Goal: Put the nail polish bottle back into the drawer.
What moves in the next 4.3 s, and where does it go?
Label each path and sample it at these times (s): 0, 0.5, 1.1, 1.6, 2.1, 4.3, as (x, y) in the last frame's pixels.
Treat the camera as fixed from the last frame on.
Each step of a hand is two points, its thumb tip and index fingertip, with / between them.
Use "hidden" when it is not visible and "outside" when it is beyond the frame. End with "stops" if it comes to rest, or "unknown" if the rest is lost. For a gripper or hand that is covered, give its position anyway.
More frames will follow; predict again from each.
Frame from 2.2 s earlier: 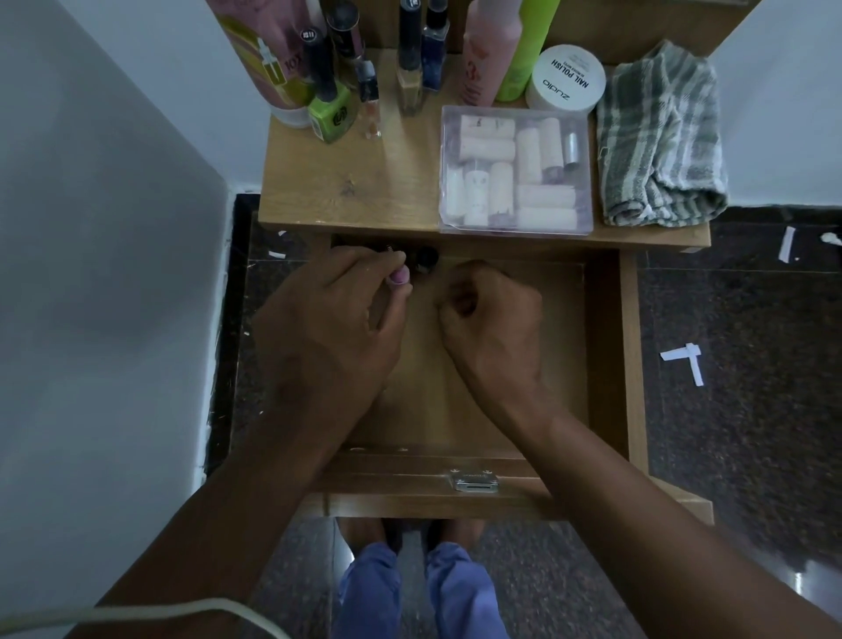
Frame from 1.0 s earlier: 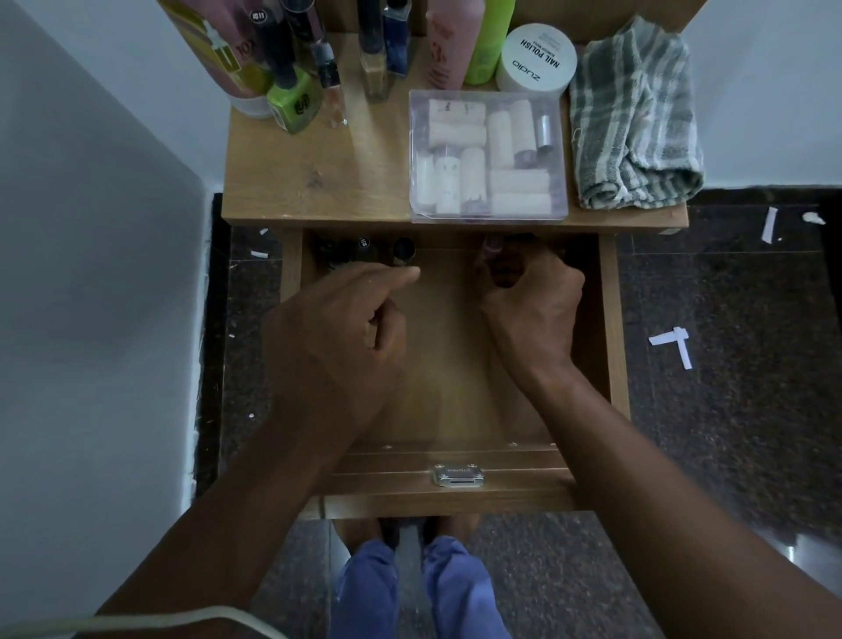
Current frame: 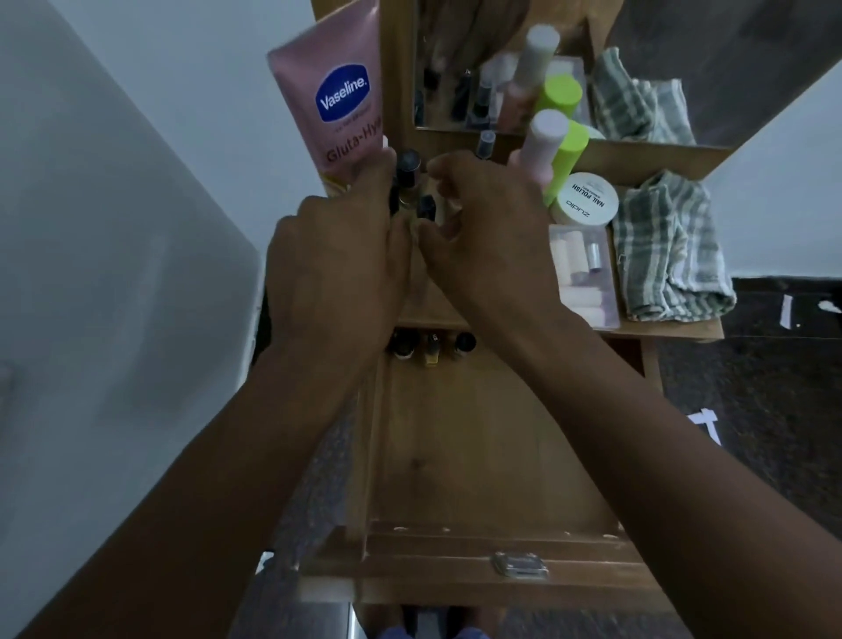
green nail polish bottle: hidden hidden (399, 321) (406, 380) (395, 372) hidden
small peach nail polish bottle: (426, 211) (422, 217) (460, 310) (437, 382) (426, 380) hidden
beige nail polish bottle with black cap: (458, 188) (458, 188) (458, 188) (458, 188) (458, 188) (430, 390)
blue nail polish bottle: (485, 145) (485, 145) (485, 145) (485, 145) (485, 145) (485, 367)
left hand: (401, 206)/(383, 143) (404, 204)/(394, 169) (416, 321)/(408, 293) (415, 388)/(400, 372) (399, 379)/(396, 360) (444, 398)/(437, 362)
right hand: (428, 225)/(433, 185) (431, 233)/(428, 220) (459, 320)/(464, 301) (448, 392)/(438, 384) (433, 392)/(426, 381) (503, 363)/(499, 355)

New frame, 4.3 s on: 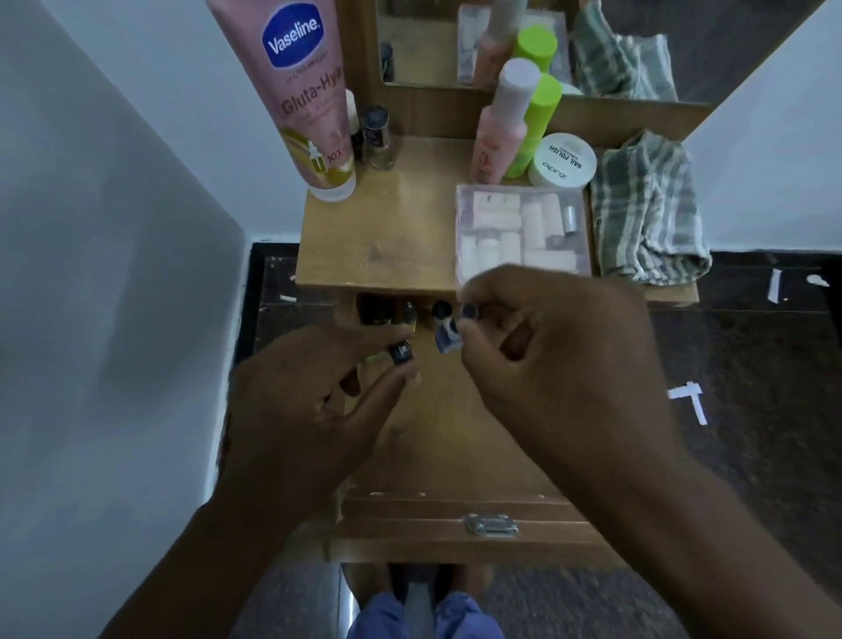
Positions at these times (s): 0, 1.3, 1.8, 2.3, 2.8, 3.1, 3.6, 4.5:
beige nail polish bottle with black cap: (401, 356) (431, 346) stops
glitter nail polish bottle with wide dark cap: (378, 137) (378, 137) (378, 137) (387, 126) (475, 346) (492, 347) (477, 325) (465, 318)
left hand: (411, 361)/(405, 325) (435, 349)/(433, 325) (349, 245)/(338, 228) (348, 245)/(345, 231) (397, 350)/(394, 313) (431, 363)/(424, 329) (429, 351)/(422, 313) (391, 327)/(388, 270)
right hand: (466, 322)/(462, 313) (466, 339)/(457, 335) (403, 121)/(391, 111) (403, 137)/(397, 127) (460, 365)/(465, 341) (491, 360)/(491, 341) (478, 330)/(472, 316) (377, 89)/(358, 102)

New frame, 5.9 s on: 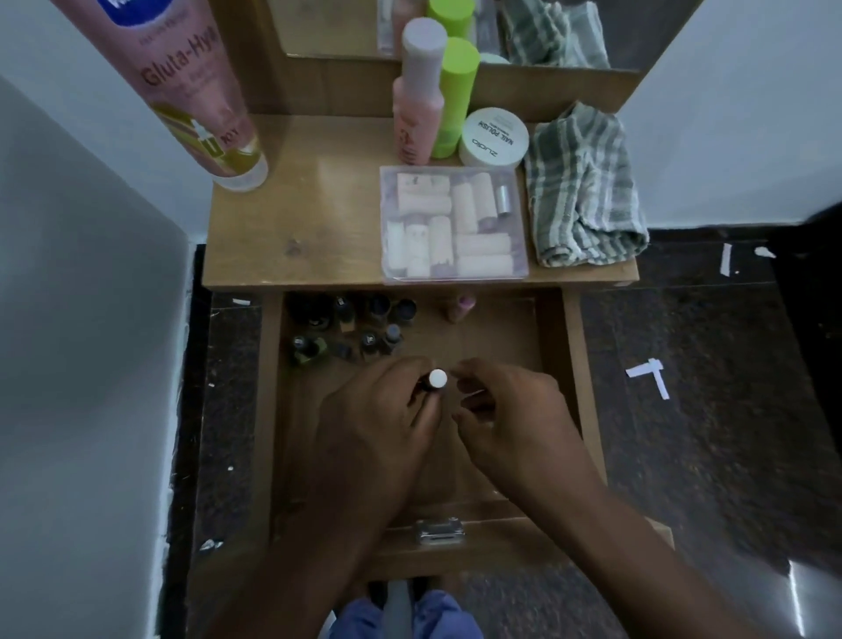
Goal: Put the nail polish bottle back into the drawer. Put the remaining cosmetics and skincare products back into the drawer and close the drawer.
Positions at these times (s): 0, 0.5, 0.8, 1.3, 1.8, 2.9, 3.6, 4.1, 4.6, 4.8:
dark nail polish bottle with white cap: (435, 381) (439, 352) (423, 341) stops
clear plastic box of white tubes: (453, 223) (453, 223) (453, 223) (453, 223) (453, 223) (390, 434) (362, 439) (363, 447) stops
left hand: (430, 392)/(431, 368) (438, 352)/(440, 345) (424, 355)/(426, 335) (407, 338)/(413, 312) (372, 226)/(371, 226) (334, 457)/(335, 420) (393, 458)/(316, 396) (387, 216)/(382, 204) (439, 119)/(397, 55) (436, 124)/(406, 82)
right hand: (457, 406)/(445, 368) (448, 362)/(441, 363) (432, 352)/(429, 353) (463, 350)/(464, 351) (524, 241)/(515, 253) (453, 470)/(446, 432) (419, 452)/(426, 451) (451, 248)/(452, 223) (416, 50)/outside (428, 68)/(464, 7)

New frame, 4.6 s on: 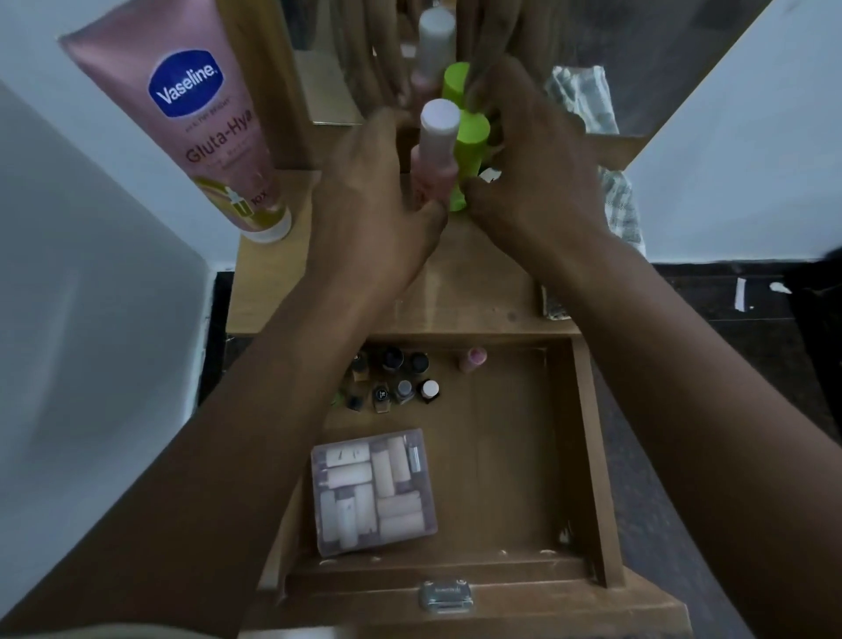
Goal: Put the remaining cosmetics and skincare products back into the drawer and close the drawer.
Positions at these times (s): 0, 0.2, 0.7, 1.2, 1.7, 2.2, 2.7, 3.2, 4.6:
pink spray bottle with pale cap: (435, 158) (434, 158) (423, 217) (425, 479) (413, 488) (450, 432) (515, 471) (474, 492) (475, 495)
lime green bottle: (468, 155) (468, 153) (489, 175) (468, 435) (453, 441) (451, 448) (449, 457) stops
round white nail polish remover jar: (491, 175) (491, 175) (491, 175) (491, 175) (491, 175) (491, 175) (491, 175) (491, 175) (496, 194)
left hand: (454, 184)/(417, 126) (451, 187)/(424, 147) (463, 248)/(423, 210) (460, 497)/(429, 470) (445, 503)/(418, 462) (482, 456)/(452, 408) (463, 476)/(463, 410) (456, 478)/(465, 422) (455, 252)/(442, 199)
right hand: (435, 129)/(483, 80) (445, 141)/(480, 85) (482, 199)/(517, 139) (463, 453)/(460, 417) (453, 465)/(450, 426) (477, 476)/(454, 419) (500, 500)/(520, 456) (469, 510)/(481, 468) (491, 204)/(513, 148)

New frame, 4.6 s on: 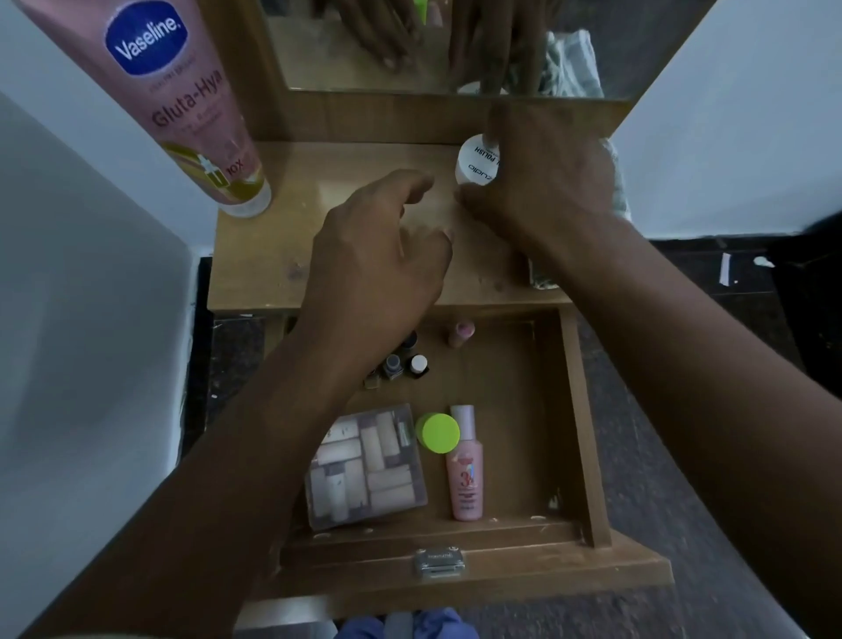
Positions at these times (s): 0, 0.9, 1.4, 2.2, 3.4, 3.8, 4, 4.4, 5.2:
round white nail polish remover jar: (480, 162) (511, 374) (491, 366) hidden (471, 374) stops
pink Vaseline lotion tube: (171, 90) (171, 90) (171, 90) (171, 90) (171, 90) (194, 82) (223, 108) (502, 229) (532, 397)
left hand: (438, 220)/(424, 166) (328, 307)/(319, 307) (457, 463)/(465, 407) (488, 367)/(465, 329) (173, 172)/(67, 104) (203, 140)/(173, 106) (214, 140)/(204, 109) (498, 318)/(477, 268) (500, 358)/(501, 353)
right hand: (475, 172)/(496, 114) (489, 420)/(513, 358) (478, 382)/(500, 338) (475, 339)/(472, 347) (334, 217)/(348, 163) (205, 167)/(241, 95) (229, 156)/(268, 89) (467, 344)/(502, 238) (498, 428)/(558, 347)

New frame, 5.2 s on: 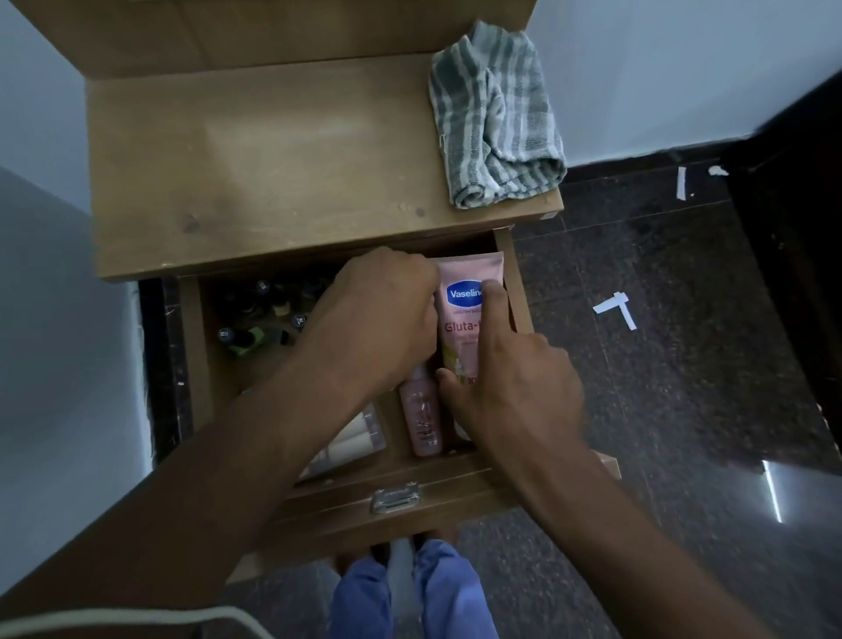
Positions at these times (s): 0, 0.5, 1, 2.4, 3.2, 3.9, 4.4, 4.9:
blue nail polish bottle: (323, 315) (323, 315) (323, 315) (323, 315) (323, 315) (323, 315) (319, 322) (309, 331)
pink Vaseline lotion tube: (466, 323) (468, 304) (458, 307) hidden (447, 428) stops
left hand: (432, 290)/(437, 286) (438, 327)/(429, 314) (434, 363)/(419, 336) (268, 343)/(267, 324) (268, 358)/(287, 338) (243, 368)/(254, 360) (220, 340)/(227, 310) (229, 340)/(219, 298)
right hand: (441, 361)/(492, 270) (445, 359)/(466, 299) (443, 367)/(460, 295) (346, 322)/(346, 314) (308, 326)/(286, 307) (311, 313)/(288, 285) (322, 312)/(303, 295) (319, 321)/(300, 313)

